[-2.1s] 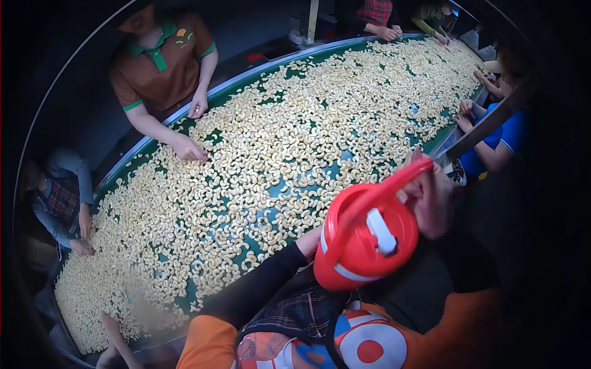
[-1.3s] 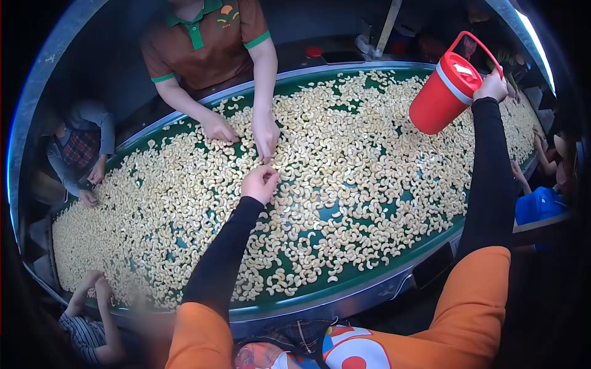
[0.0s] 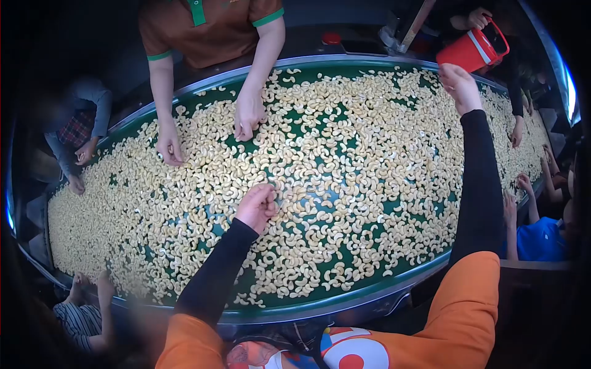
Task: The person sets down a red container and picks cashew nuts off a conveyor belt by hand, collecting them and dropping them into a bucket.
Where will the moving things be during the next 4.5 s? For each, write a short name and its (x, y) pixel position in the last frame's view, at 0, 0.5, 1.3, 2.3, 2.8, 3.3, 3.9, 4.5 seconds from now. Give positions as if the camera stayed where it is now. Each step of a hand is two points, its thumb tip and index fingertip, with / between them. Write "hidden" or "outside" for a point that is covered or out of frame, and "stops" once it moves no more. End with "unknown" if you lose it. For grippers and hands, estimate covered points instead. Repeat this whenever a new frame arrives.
handful of cashew nuts: hidden hidden hidden hidden hidden (121, 277) (111, 280) (103, 282)
left hand: (265, 185)/(269, 187) (229, 243)/(232, 250) (190, 247)/(198, 249) (143, 213)/(144, 210) (140, 254)/(143, 255) (117, 267)/(123, 268) (119, 267)/(120, 267) (102, 272)/(103, 277)
right hand: (445, 67)/(441, 65) (334, 162)/(335, 160) (256, 167)/(259, 161) (176, 248)/(175, 230) (140, 224)/(141, 222) (124, 268)/(125, 263) (125, 263)/(125, 259) (117, 254)/(117, 252)

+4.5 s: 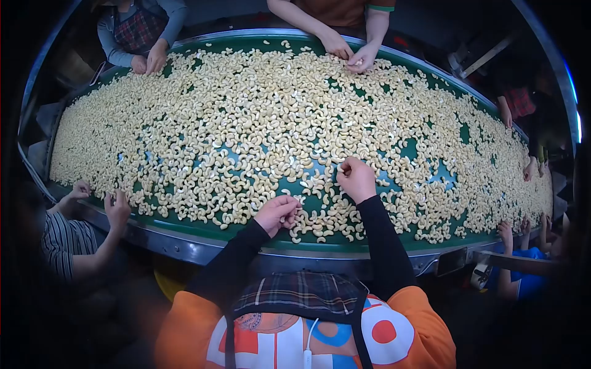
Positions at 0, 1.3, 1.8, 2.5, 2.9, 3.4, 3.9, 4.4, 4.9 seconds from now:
handful of cashew nuts: (287, 215) (223, 216) (208, 204) (177, 201) (164, 194) (149, 187) (136, 180) hidden hidden
left hand: (294, 198)/(296, 207) (230, 201)/(234, 207) (209, 186)/(213, 193) (178, 182)/(183, 187) (176, 170)/(174, 168) (174, 150)/(172, 147) (139, 163)/(141, 171) (132, 168)/(132, 177) (117, 169)/(120, 168)
right hand: (341, 175)/(344, 173) (293, 147)/(295, 142) (230, 180)/(236, 175) (187, 185)/(190, 179) (173, 172)/(176, 170) (175, 171)/(176, 167) (151, 169)/(153, 163) (61, 117)/(58, 112) (61, 119)/(59, 114)

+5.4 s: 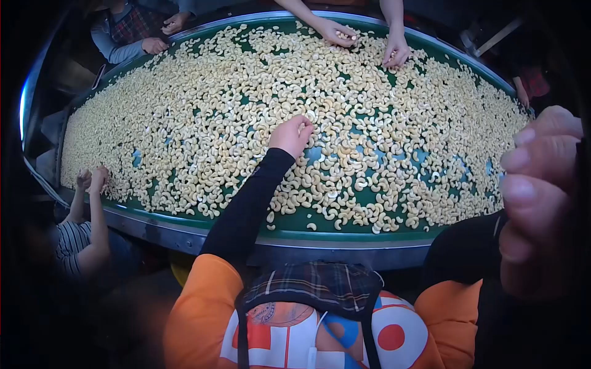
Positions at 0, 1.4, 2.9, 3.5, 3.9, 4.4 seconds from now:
handful of cashew nuts: hidden (240, 188) (165, 194) (151, 196) (143, 196) hidden
left hand: (310, 129)/(307, 127) (250, 177)/(256, 186) (170, 179)/(171, 182) (155, 187)/(157, 189) (143, 178)/(148, 181) (139, 168)/(143, 165)
right hand: (458, 202)/(468, 173) (291, 156)/(293, 147) (202, 154)/(202, 151) (196, 154)/(196, 150) (90, 182)/(97, 185) (37, 238)/(42, 248)

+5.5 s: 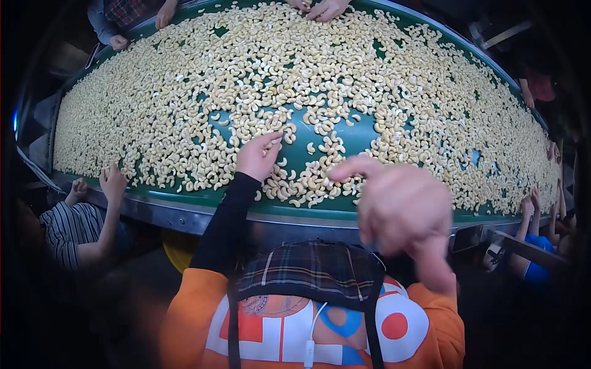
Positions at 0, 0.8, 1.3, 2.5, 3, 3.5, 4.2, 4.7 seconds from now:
handful of cashew nuts: hidden hidden (230, 160) (174, 184) (154, 174) (143, 164) (130, 156) (121, 150)
left hand: (278, 146)/(279, 136) (264, 155)/(267, 148) (242, 155)/(243, 158) (181, 166)/(182, 172) (159, 167)/(161, 169) (148, 165)/(151, 163) (141, 114)/(140, 113) (122, 134)/(124, 139)
right hand: (396, 274)/(395, 247) (305, 99)/(309, 98) (270, 89)/(271, 87) (197, 129)/(198, 124) (187, 140)/(190, 136) (177, 103)/(186, 102) (180, 118)/(184, 118) (114, 137)/(118, 136)

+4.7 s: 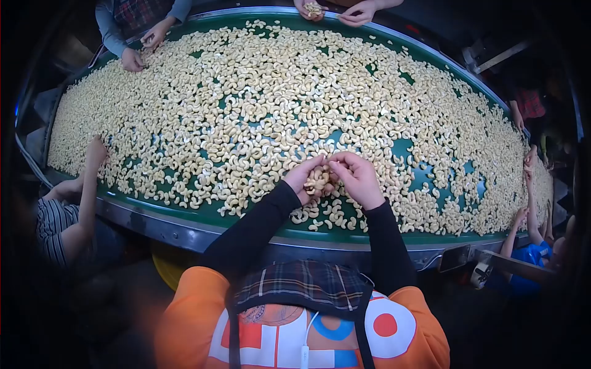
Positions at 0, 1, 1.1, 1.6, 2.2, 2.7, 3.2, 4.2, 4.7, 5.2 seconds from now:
handful of cashew nuts: (318, 182) (238, 205) (234, 205) (203, 207) (171, 203) (154, 198) (157, 195) (78, 215) hidden hidden
left hand: (322, 159)/(330, 167) (246, 189)/(247, 197) (242, 189)/(243, 196) (211, 191)/(211, 197) (179, 187)/(179, 194) (161, 183)/(161, 190) (160, 174)/(164, 180) (80, 205)/(84, 210) (90, 182)/(93, 178) (101, 153)/(104, 153)
right hand: (333, 163)/(331, 162) (290, 178)/(295, 175) (287, 177)/(291, 173) (251, 177)/(257, 178) (241, 181)/(245, 181) (219, 180)/(224, 179) (144, 187)/(146, 185) (154, 160)/(158, 160) (117, 172)/(117, 169) (102, 174)/(101, 170)

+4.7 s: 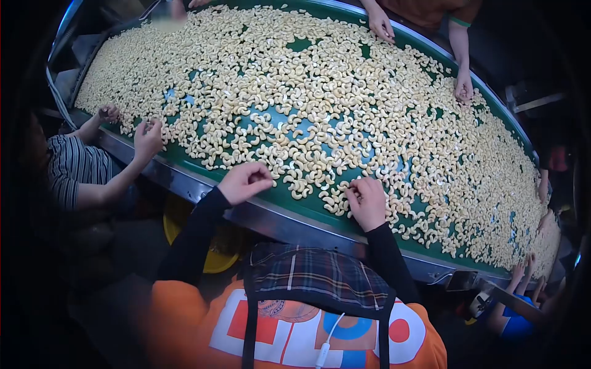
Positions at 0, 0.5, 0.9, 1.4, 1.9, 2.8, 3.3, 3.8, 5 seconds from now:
handful of cashew nuts: hidden hidden hidden (284, 153) hidden hidden hidden hidden (145, 128)
left hand: (268, 185)/(270, 177) (294, 141)/(293, 142) (308, 136)/(307, 133) (300, 140)/(299, 143) (300, 118)/(296, 116) (273, 80)/(276, 82) (260, 76)/(257, 80) (185, 82)/(188, 87) (152, 115)/(154, 119)
right hand: (349, 189)/(354, 187) (315, 183)/(321, 178) (309, 176)/(313, 176) (311, 168)/(313, 163) (317, 135)/(317, 131) (292, 97)/(296, 97) (256, 94)/(261, 95) (202, 112)/(204, 99) (170, 84)/(170, 83)

